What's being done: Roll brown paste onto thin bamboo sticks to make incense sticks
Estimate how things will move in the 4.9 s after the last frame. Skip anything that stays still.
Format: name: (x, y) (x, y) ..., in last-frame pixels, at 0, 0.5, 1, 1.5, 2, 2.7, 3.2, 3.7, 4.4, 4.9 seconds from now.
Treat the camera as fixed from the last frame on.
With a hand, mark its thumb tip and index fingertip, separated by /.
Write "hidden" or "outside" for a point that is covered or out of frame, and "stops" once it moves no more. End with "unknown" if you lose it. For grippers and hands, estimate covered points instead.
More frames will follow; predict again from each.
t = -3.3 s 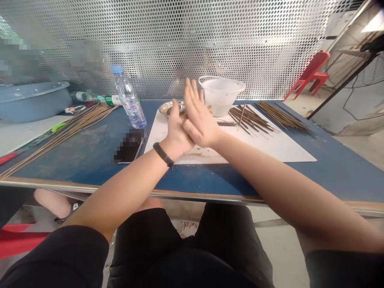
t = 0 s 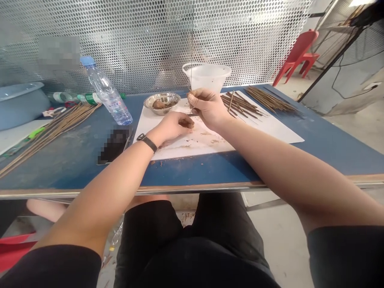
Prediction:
thin bamboo stick: (191, 76) (187, 108) (188, 111) (188, 120) (181, 112) (182, 122) (174, 131) (164, 142) (164, 140) (166, 133)
small piece of brown paste: (187, 123) (184, 119) (185, 121) (183, 112) (172, 103) hidden hidden hidden hidden hidden
left hand: (193, 132)/(192, 128) (191, 131)/(190, 119) (189, 130)/(189, 127) (190, 120)/(189, 114) (184, 105)/(179, 101) (191, 123)/(182, 128) (202, 130)/(191, 115) (204, 165)/(189, 137) (201, 157)/(187, 132) (201, 137)/(186, 120)
right hand: (182, 92)/(192, 99) (180, 104)/(191, 108) (180, 106)/(189, 109) (179, 107)/(186, 109) (179, 112)/(183, 116) (195, 112)/(198, 119) (197, 118)/(203, 123) (195, 121)/(198, 123) (202, 121)/(192, 118) (198, 121)/(192, 116)

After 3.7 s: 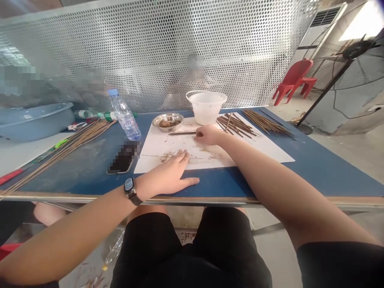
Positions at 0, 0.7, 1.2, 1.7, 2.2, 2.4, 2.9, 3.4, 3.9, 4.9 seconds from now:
thin bamboo stick: (167, 157) (167, 155) (170, 149) (167, 155) (172, 149) (167, 155) (168, 150) (168, 153) (171, 148) (170, 148)
left hand: (200, 179)/(189, 153) (199, 172)/(188, 148) (200, 153)/(188, 137) (195, 179)/(183, 154) (200, 158)/(187, 140) (195, 172)/(182, 149) (197, 165)/(184, 145) (192, 170)/(181, 148) (197, 161)/(185, 142) (195, 151)/(182, 137)
right hand: (196, 138)/(199, 140) (202, 139)/(193, 136) (198, 139)/(193, 134) (198, 137)/(195, 127) (195, 139)/(192, 127) (192, 137)/(193, 127) (191, 136)/(191, 126) stops

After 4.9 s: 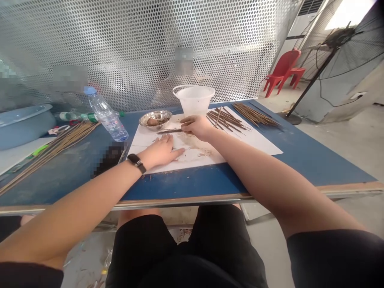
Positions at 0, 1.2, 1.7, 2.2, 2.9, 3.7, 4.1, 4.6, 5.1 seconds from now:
thin bamboo stick: (159, 148) (156, 150) (155, 158) (156, 152) (156, 149) (156, 153) (157, 150) (148, 159) (158, 152)
left hand: (185, 150)/(171, 136) (188, 155)/(175, 138) (184, 173)/(171, 150) (186, 161)/(173, 143) (187, 151)/(172, 137) (187, 157)/(169, 142) (187, 154)/(171, 140) (183, 185)/(163, 159) (190, 156)/(175, 139)
right hand: (180, 131)/(181, 124) (183, 133)/(185, 125) (178, 132)/(179, 123) (175, 126)/(182, 123) (171, 126)/(178, 124) (177, 130)/(178, 123) (172, 125)/(182, 126) (176, 131)/(175, 121) (174, 130)/(179, 125)

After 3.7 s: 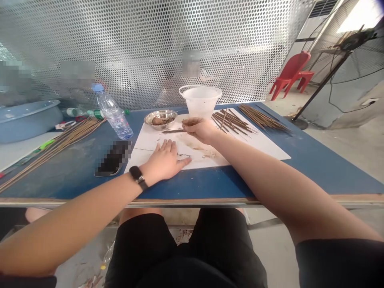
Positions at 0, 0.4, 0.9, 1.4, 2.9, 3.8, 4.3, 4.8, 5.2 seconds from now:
thin bamboo stick: (160, 152) (161, 149) (152, 158) (162, 151) (159, 155) (159, 159) (162, 149) (159, 156) (162, 145)
left hand: (191, 158)/(174, 142) (191, 154)/(175, 139) (186, 185)/(167, 159) (194, 157)/(179, 139) (187, 171)/(175, 149) (187, 179)/(173, 154) (197, 150)/(185, 135) (179, 183)/(173, 156) (196, 149)/(190, 135)
right hand: (182, 130)/(184, 123) (177, 125)/(187, 126) (181, 131)/(180, 120) (179, 130)/(184, 124) (180, 126)/(183, 128) (179, 131)/(184, 129) (183, 126)/(189, 131) (184, 131)/(183, 134) (186, 130)/(188, 134)

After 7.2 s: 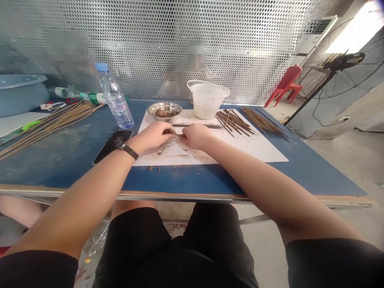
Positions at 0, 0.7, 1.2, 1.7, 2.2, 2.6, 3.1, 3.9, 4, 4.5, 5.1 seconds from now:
thin bamboo stick: (176, 134) (177, 135) (172, 139) (183, 141) (188, 146) (186, 143) (187, 151) (188, 153) (189, 150) (190, 146) (183, 142)
left hand: (175, 136)/(174, 138) (168, 139)/(167, 141) (164, 142)/(162, 143) (159, 139)/(159, 138) (161, 138)/(162, 139) stops
right hand: (181, 136)/(186, 139) (183, 138)/(186, 137) (181, 137)/(177, 140) (182, 141)/(181, 138) (171, 166)/(181, 143) (166, 152)/(181, 135) (171, 167)/(179, 148) (172, 178)/(179, 153) (170, 169)/(179, 148) (167, 163)/(177, 142) (163, 150)/(177, 135)

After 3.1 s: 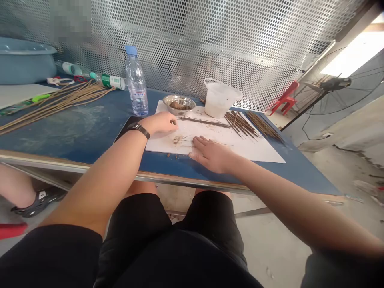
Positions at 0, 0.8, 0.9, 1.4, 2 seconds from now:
thin bamboo stick: (201, 142) (203, 144) (203, 142) (203, 139) (196, 135)
right hand: (188, 155)/(191, 140) (189, 164)/(191, 144) (188, 156)/(191, 139) (183, 151)/(189, 134) (178, 139)/(188, 127)

